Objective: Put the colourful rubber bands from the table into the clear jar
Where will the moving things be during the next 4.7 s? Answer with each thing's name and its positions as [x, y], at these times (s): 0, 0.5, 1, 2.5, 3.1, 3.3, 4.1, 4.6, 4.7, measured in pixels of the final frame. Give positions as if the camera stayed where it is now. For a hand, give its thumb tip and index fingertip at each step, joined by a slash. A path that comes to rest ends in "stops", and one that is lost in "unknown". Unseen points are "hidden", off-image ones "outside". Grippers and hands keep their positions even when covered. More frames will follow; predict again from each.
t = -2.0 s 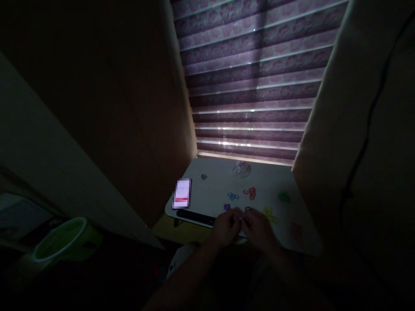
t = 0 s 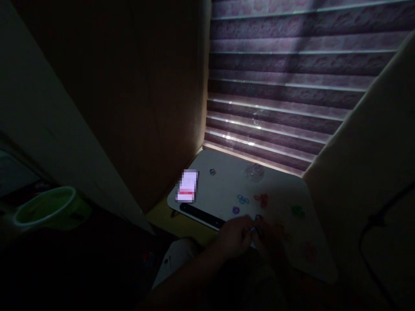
left hand: [249, 233]/[253, 232] [248, 230]/[252, 230] [246, 223]/[247, 225] stops

